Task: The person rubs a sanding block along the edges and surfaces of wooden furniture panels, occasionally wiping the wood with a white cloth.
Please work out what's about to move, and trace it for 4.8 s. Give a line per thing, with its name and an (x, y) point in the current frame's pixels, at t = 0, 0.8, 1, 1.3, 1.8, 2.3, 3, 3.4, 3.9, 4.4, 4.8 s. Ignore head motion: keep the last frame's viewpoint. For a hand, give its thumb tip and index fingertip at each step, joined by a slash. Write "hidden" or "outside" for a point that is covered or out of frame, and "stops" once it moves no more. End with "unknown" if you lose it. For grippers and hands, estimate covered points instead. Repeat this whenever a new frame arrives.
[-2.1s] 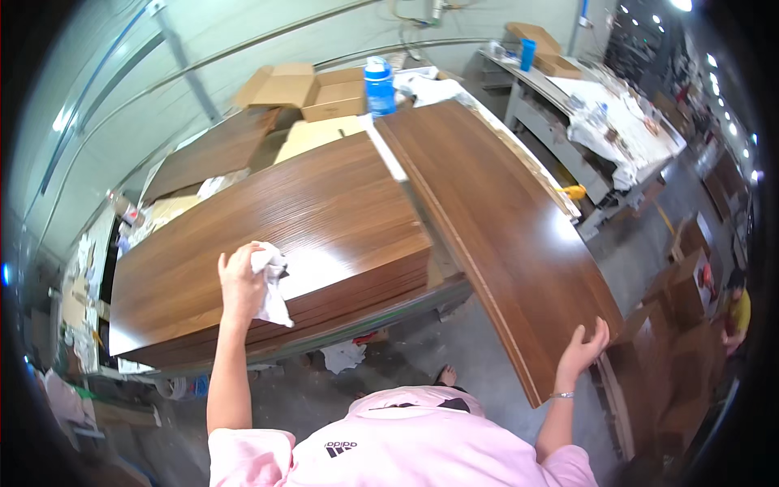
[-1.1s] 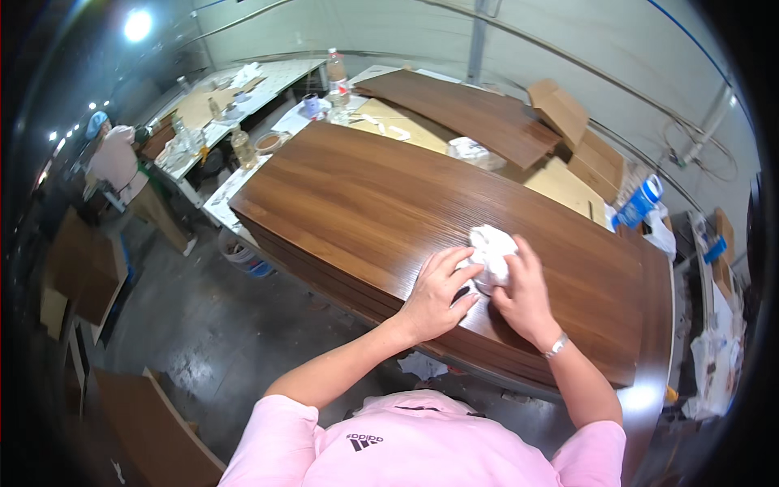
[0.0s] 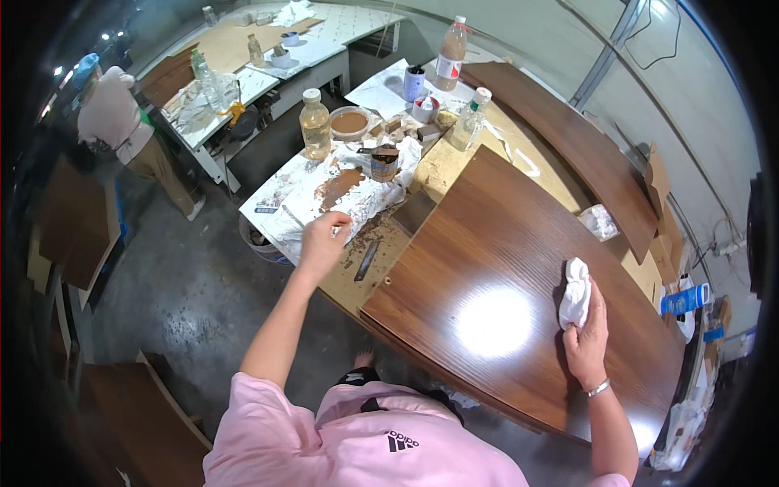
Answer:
white cloth: (575, 293) (585, 304) (581, 302) (579, 299) (577, 299) (454, 271) (429, 266) (432, 265) (435, 262) (519, 285) (537, 264)
gray-brown sanding block: (415, 211) (387, 234) (375, 296) (459, 128) (503, 140) (614, 238) (631, 270) (493, 145) (497, 149) (583, 222) (672, 325)
left hand: (348, 225)/(349, 220) (359, 269)/(385, 231) (338, 308)/(373, 292) (446, 147)/(464, 123) (485, 153)/(499, 137) (503, 311)/(551, 263) (484, 318)/(509, 300) (493, 317)/(511, 301) (489, 314)/(510, 298) (555, 277)/(557, 271) (561, 314)/(585, 281)
right hand: (578, 329)/(594, 283) (581, 336)/(600, 292) (579, 335)/(599, 291) (575, 332)/(595, 287) (570, 329)/(593, 293) (591, 259)/(613, 225) (622, 274)/(627, 271) (489, 157)/(497, 144) (497, 153)/(504, 155) (572, 225)/(575, 222) (667, 323)/(667, 324)

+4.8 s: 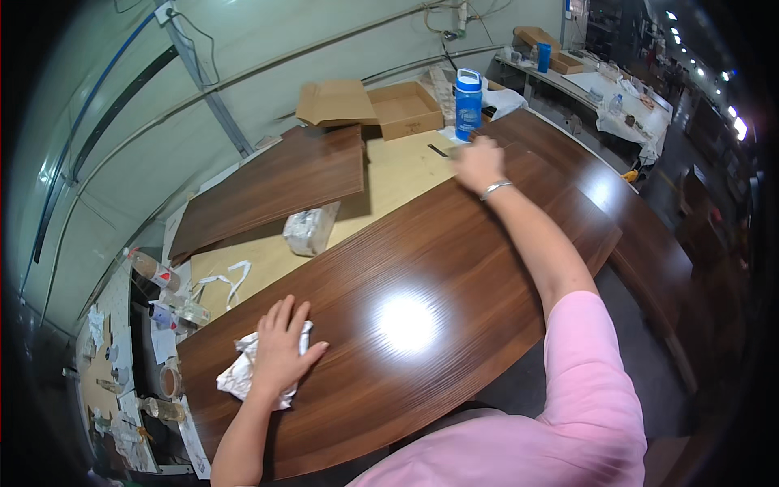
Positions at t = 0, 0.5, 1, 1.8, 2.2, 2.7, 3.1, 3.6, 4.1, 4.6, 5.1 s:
white cloth: (253, 365) (277, 341) (280, 346) (291, 366) (293, 364) (284, 365) (230, 374) (208, 385) (208, 385) (224, 375) (247, 341)
gray-brown sanding block: (460, 153) (499, 155) (530, 157) (540, 307) (609, 234) (505, 311) (358, 413) (203, 475) (166, 419) (186, 385) (210, 376)
left hand: (321, 350)/(304, 309) (313, 352)/(296, 313) (308, 348)/(290, 315) (295, 336)/(289, 302) (301, 333)/(293, 299) (295, 336)/(287, 303) (215, 339)/(213, 317) (224, 334)/(220, 316) (180, 413)/(181, 384) (199, 386)/(178, 370) (198, 416)/(194, 414)
right hand: (453, 162)/(459, 158) (520, 134)/(527, 132) (528, 152)/(537, 156) (530, 330)/(536, 297) (600, 247)/(612, 222) (490, 340)/(496, 299) (350, 430)/(344, 400) outside/(204, 478) (184, 433)/(173, 395) (233, 367)/(225, 336) (265, 339)/(248, 328)

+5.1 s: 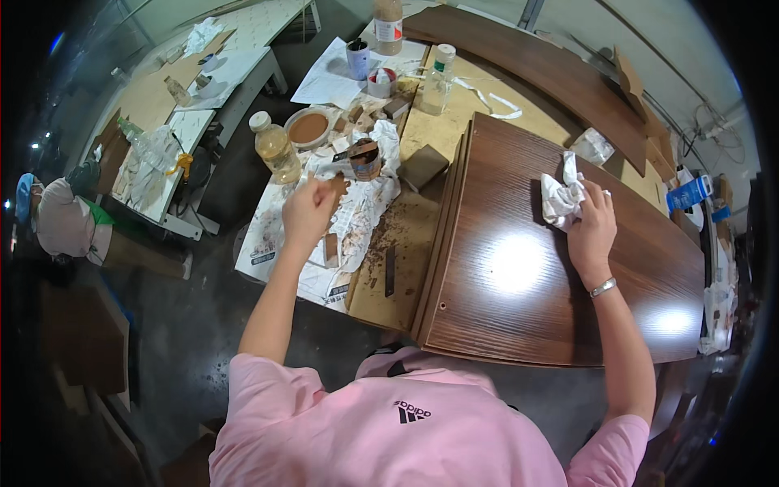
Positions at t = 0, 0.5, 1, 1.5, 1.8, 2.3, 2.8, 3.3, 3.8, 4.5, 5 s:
white cloth: (564, 195) (560, 195) (554, 195) (548, 195) (552, 197) (551, 197) (551, 190) (517, 224) (506, 261) (462, 301) (482, 128)
small brown touch-up stick: (331, 250) (342, 232) (433, 232) (449, 115) (456, 115) (411, 321) (389, 368) (426, 309) (587, 300) (593, 308) (588, 309)
left hand: (332, 196)/(324, 190) (351, 243)/(340, 229) (429, 244)/(425, 231) (450, 121)/(456, 105) (458, 121)/(466, 105) (403, 328)/(428, 322) (389, 372)/(412, 367) (402, 315)/(407, 297) (593, 275)/(595, 277) (410, 347)/(453, 333) (455, 142)/(465, 121)
right hand: (581, 210)/(576, 187) (578, 208)/(573, 187) (577, 213)/(572, 190) (571, 215)/(568, 191) (573, 219)/(571, 193) (574, 216)/(572, 194) (572, 206)/(571, 193) (544, 235)/(540, 201) (579, 324)/(590, 270) (595, 308)/(595, 291) unknown

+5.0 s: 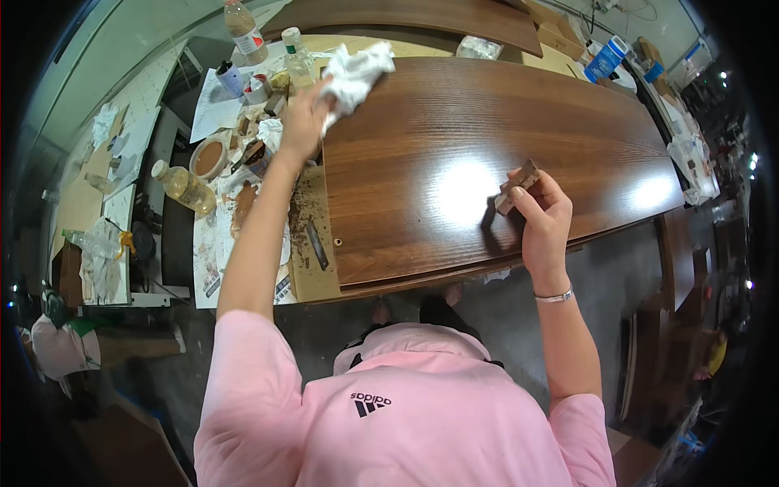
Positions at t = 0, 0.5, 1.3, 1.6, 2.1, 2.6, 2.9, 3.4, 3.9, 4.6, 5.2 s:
white cloth: (353, 78) (379, 164) (319, 204) (287, 266) (278, 213) (280, 157) (466, 118) (504, 96) (494, 97) stops
small brown touch-up stick: (523, 187) (521, 192) (412, 58) (336, 69) (370, 64) (526, 70) (587, 88) (583, 87) (631, 101) (629, 106) (621, 102)
left hand: (329, 100)/(332, 79) (351, 187)/(356, 161) (298, 221)/(297, 207) (269, 278)/(264, 267) (253, 233)/(255, 221) (248, 176)/(246, 156) (488, 116)/(479, 98) (529, 116)/(530, 89) (524, 117)/(523, 91) stops

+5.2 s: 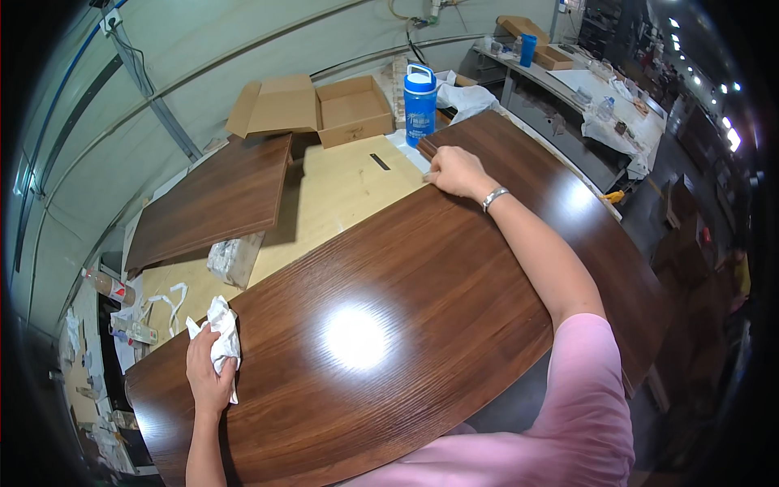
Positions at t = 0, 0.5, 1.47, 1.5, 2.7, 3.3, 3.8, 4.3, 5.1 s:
small brown touch-up stick: (428, 178) (471, 160) (496, 198) (502, 204) (531, 224) (467, 168) (504, 207) (456, 162) (553, 261)
left hand: (230, 362)/(215, 337) (229, 363)/(215, 337) (223, 359)/(211, 333) (222, 359)/(210, 334) (219, 358)/(208, 332) (223, 360)/(211, 334) (222, 360)/(209, 335) (224, 360)/(211, 336) (215, 351)/(207, 328)
right hand: (431, 176)/(440, 174) (468, 165)/(472, 162) (501, 201)/(495, 194) (506, 208)/(500, 201) (535, 230)/(529, 218) (470, 170)/(464, 164) (513, 211)/(503, 202) (463, 162)/(456, 155) (559, 265)/(549, 254)

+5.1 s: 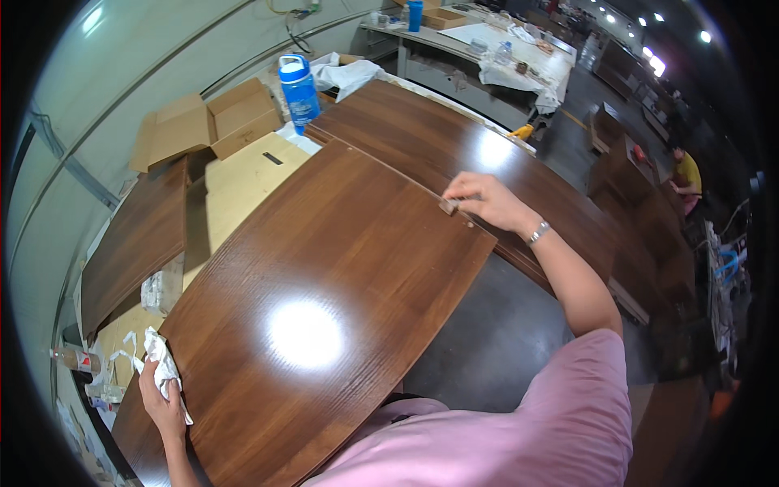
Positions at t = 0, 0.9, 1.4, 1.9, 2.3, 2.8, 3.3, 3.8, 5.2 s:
white cloth: (161, 365) (155, 362) (155, 360) (157, 359) (162, 381) (136, 385) (138, 373) (127, 397) (126, 410)
small brown touch-up stick: (452, 206) (501, 245) (412, 373) (440, 335) (318, 468) outside outside outside outside
left hand: (167, 385)/(153, 364) (161, 378)/(146, 359) (159, 377)/(144, 358) (163, 374)/(148, 356) (168, 397)/(152, 375) (142, 394)/(129, 377) (147, 386)/(129, 354) (133, 405)/(116, 383) (134, 421)/(117, 399)
right hand: (460, 208)/(446, 200) (494, 248)/(500, 235) (407, 374)/(408, 358) (433, 337)/(439, 321) (317, 466)/(313, 462) outside outside outside outside

